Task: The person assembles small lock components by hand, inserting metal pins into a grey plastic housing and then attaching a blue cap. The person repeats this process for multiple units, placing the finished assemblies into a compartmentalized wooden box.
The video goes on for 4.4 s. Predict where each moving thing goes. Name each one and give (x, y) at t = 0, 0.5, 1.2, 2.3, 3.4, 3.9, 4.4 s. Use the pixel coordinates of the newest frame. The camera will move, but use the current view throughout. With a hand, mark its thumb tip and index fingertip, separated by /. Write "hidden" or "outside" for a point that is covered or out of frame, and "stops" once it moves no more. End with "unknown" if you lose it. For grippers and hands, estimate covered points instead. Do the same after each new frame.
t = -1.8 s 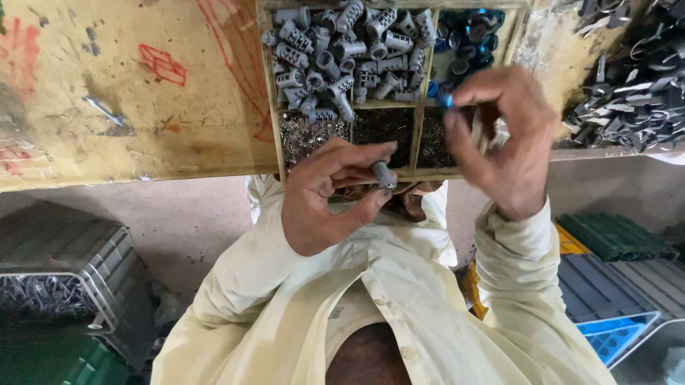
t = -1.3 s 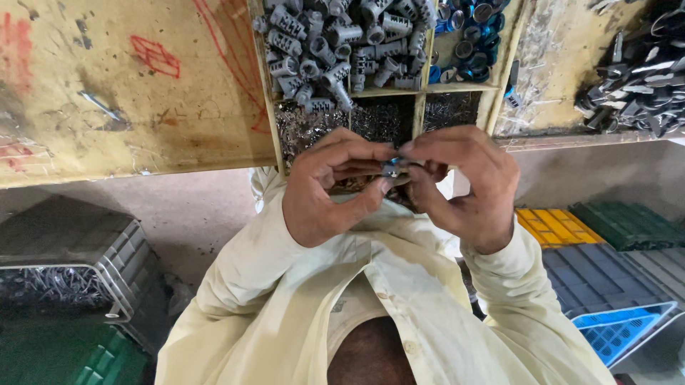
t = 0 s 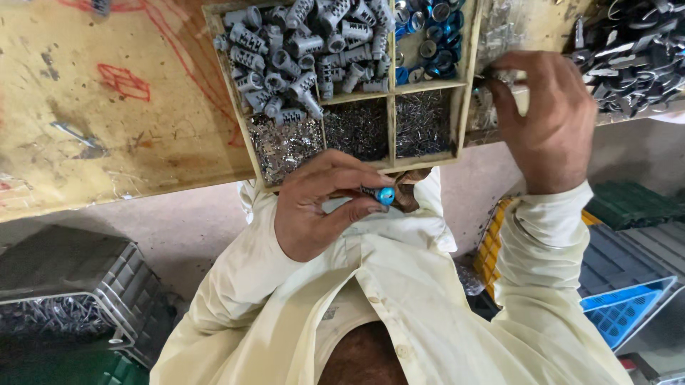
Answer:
grey plastic lock housing: (370, 192) (367, 181) (343, 199) hidden hidden hidden hidden
blue lock cap: (386, 196) (374, 183) (346, 202) hidden hidden hidden hidden
black keys with attached lock: (484, 79) (379, 164) (343, 184) hidden hidden hidden hidden
small metal lock insert: hidden hidden hidden (310, 180) (358, 167) (363, 172) (348, 177)
left hand: (375, 207)/(385, 180) (366, 197)/(370, 175) (344, 217)/(332, 195) (301, 188)/(295, 173) (342, 178)/(351, 160) (344, 184)/(351, 171) (340, 191)/(338, 174)
right hand: (502, 74)/(512, 69) (406, 180)/(427, 161) (362, 210)/(370, 182) (356, 162)/(366, 150) (379, 170)/(382, 163) (377, 171)/(375, 171) (360, 179)/(370, 170)

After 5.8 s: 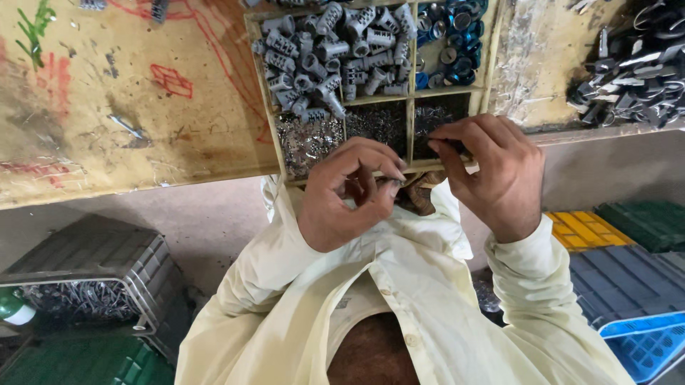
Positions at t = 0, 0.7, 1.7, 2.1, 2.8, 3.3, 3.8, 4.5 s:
grey plastic lock housing: hidden hidden hidden (392, 170) (386, 189) (370, 180) (367, 178) (392, 183)
small metal lock insert: (398, 180) (393, 172) (349, 185) (363, 178) (372, 182) hidden hidden hidden
left hand: (388, 193)/(389, 180) (384, 181)/(388, 172) (339, 192)/(343, 179) (356, 188)/(356, 171) (365, 192)/(356, 179) (368, 190)/(350, 178) (353, 189)/(355, 169) (379, 189)/(386, 160)
right hand: (440, 142)/(445, 136) (401, 183)/(417, 175) (363, 171)/(358, 145) (391, 172)/(406, 160) (395, 181)/(379, 164) (385, 178)/(377, 168) (376, 159)/(382, 150) (415, 179)/(420, 163)

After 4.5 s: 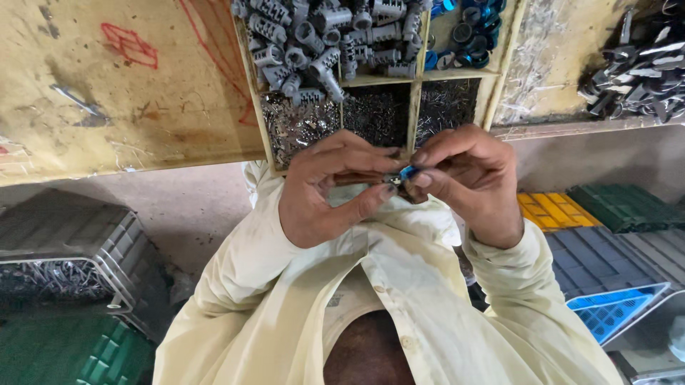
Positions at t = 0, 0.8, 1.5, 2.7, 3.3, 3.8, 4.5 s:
grey plastic lock housing: (392, 179) (392, 205) (354, 194) (533, 27) stops
blue lock cap: (408, 171) (403, 209) (369, 193) (535, 43) stops
pair of black-headed keys: hidden hidden (391, 191) (540, 70) stops
left hand: (386, 193)/(397, 161) (409, 221)/(421, 191) (375, 206)/(377, 184) (312, 172)/(308, 159) (363, 171)/(368, 160) (372, 178)/(379, 165) (375, 184)/(379, 165)
right hand: (423, 180)/(429, 162) (626, 11)/(670, 5) (429, 205)/(422, 192) (389, 144)/(386, 126) (399, 175)/(409, 154) (411, 177)/(420, 142) (395, 177)/(409, 145)

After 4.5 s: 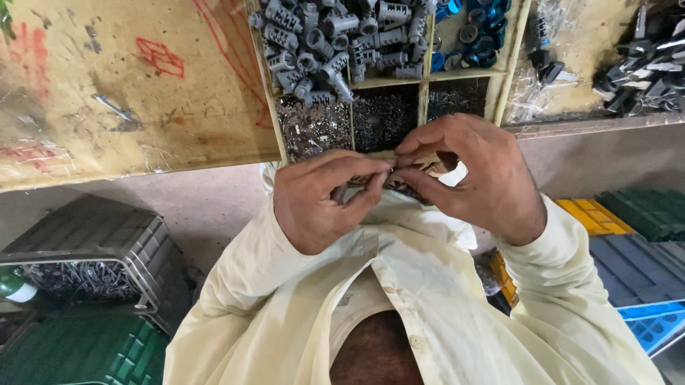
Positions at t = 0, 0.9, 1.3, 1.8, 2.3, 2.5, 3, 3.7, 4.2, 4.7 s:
grey plastic lock housing: hidden hidden hidden hidden hidden hidden (406, 182) (373, 170) (381, 196) (382, 172)
small metal lock insert: (391, 168) (413, 176) (410, 172) (391, 186) (332, 161) (329, 155) (386, 179) hidden hidden hidden
left hand: (379, 183)/(383, 164) (401, 180)/(408, 171) (396, 180)/(405, 172) (379, 195)/(384, 182) (324, 173)/(326, 160) (329, 165)/(323, 149) (372, 188)/(369, 174) (370, 184)/(351, 171) (369, 208)/(384, 172) (376, 190)/(388, 162)
right hand: (400, 176)/(412, 144) (420, 187)/(430, 171) (419, 187)/(428, 174) (401, 191)/(407, 184) (364, 116)/(361, 92) (374, 47)/(380, 38) (403, 186)/(410, 160) (390, 172)/(387, 167) (384, 210)/(395, 207) (474, 16)/(485, 2)

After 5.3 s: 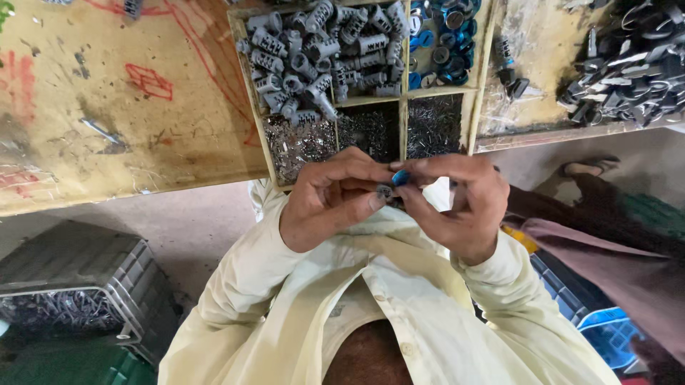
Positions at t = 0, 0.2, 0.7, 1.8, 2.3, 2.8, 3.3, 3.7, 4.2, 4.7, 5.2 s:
grey plastic lock housing: (504, 51) (504, 51) (504, 51) (427, 144) (350, 180) (420, 49) hidden hidden hidden hidden hidden
blue lock cap: (507, 64) (507, 64) (507, 64) (424, 155) (353, 188) (425, 77) hidden hidden hidden hidden hidden
pair of black-headed keys: (517, 86) (517, 86) (517, 86) (418, 185) (359, 211) (437, 75) hidden hidden hidden hidden hidden
grey plastic lock housing: (384, 192) (375, 183) (404, 248) (383, 200) (352, 217) (384, 76) hidden hidden hidden hidden hidden
blue lock cap: (400, 178) (394, 176) (410, 253) (392, 202) (359, 219) (404, 96) hidden hidden hidden hidden hidden
small metal lock insert: hidden hidden hidden hidden hidden hidden hidden hidden (315, 193) (327, 203) (340, 202)
left hand: (373, 202)/(390, 179) (366, 196)/(377, 168) (398, 269)/(407, 238) (379, 212)/(386, 194) (348, 222)/(355, 212) (319, 219)/(309, 207) (298, 191)/(288, 182) (305, 194)/(291, 168) (311, 203)/(307, 191) (326, 215)/(319, 199) (335, 214)/(328, 197)
right hand: (403, 185)/(420, 171) (402, 189)/(408, 171) (416, 246)/(416, 227) (417, 202)/(450, 190) (375, 227)/(376, 212) (432, 131)/(455, 92) (359, 177)/(361, 159) (353, 177)/(354, 160) (350, 184)/(346, 166) (350, 181)/(346, 160) (353, 175)/(347, 157)

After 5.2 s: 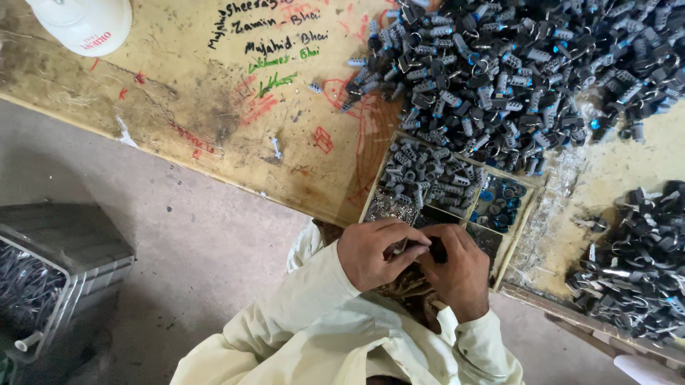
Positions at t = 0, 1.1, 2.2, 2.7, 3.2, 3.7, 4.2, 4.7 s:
small metal lock insert: (428, 245) (422, 230) (419, 228) (425, 245) (421, 256) (424, 260) (427, 255) (441, 265)
left hand: (420, 251)/(421, 239) (415, 237)/(416, 226) (411, 231)/(416, 221) (417, 248)/(423, 241) (410, 254)/(417, 250) (414, 260)/(422, 252) (416, 260)/(423, 251) (430, 269)/(439, 261)
right hand: (422, 248)/(428, 232) (427, 243)/(434, 236) (427, 243)/(433, 233) (433, 257)/(440, 249) (430, 263)/(433, 260) (427, 271)/(436, 264) (457, 247)/(464, 245) (467, 257)/(474, 255)

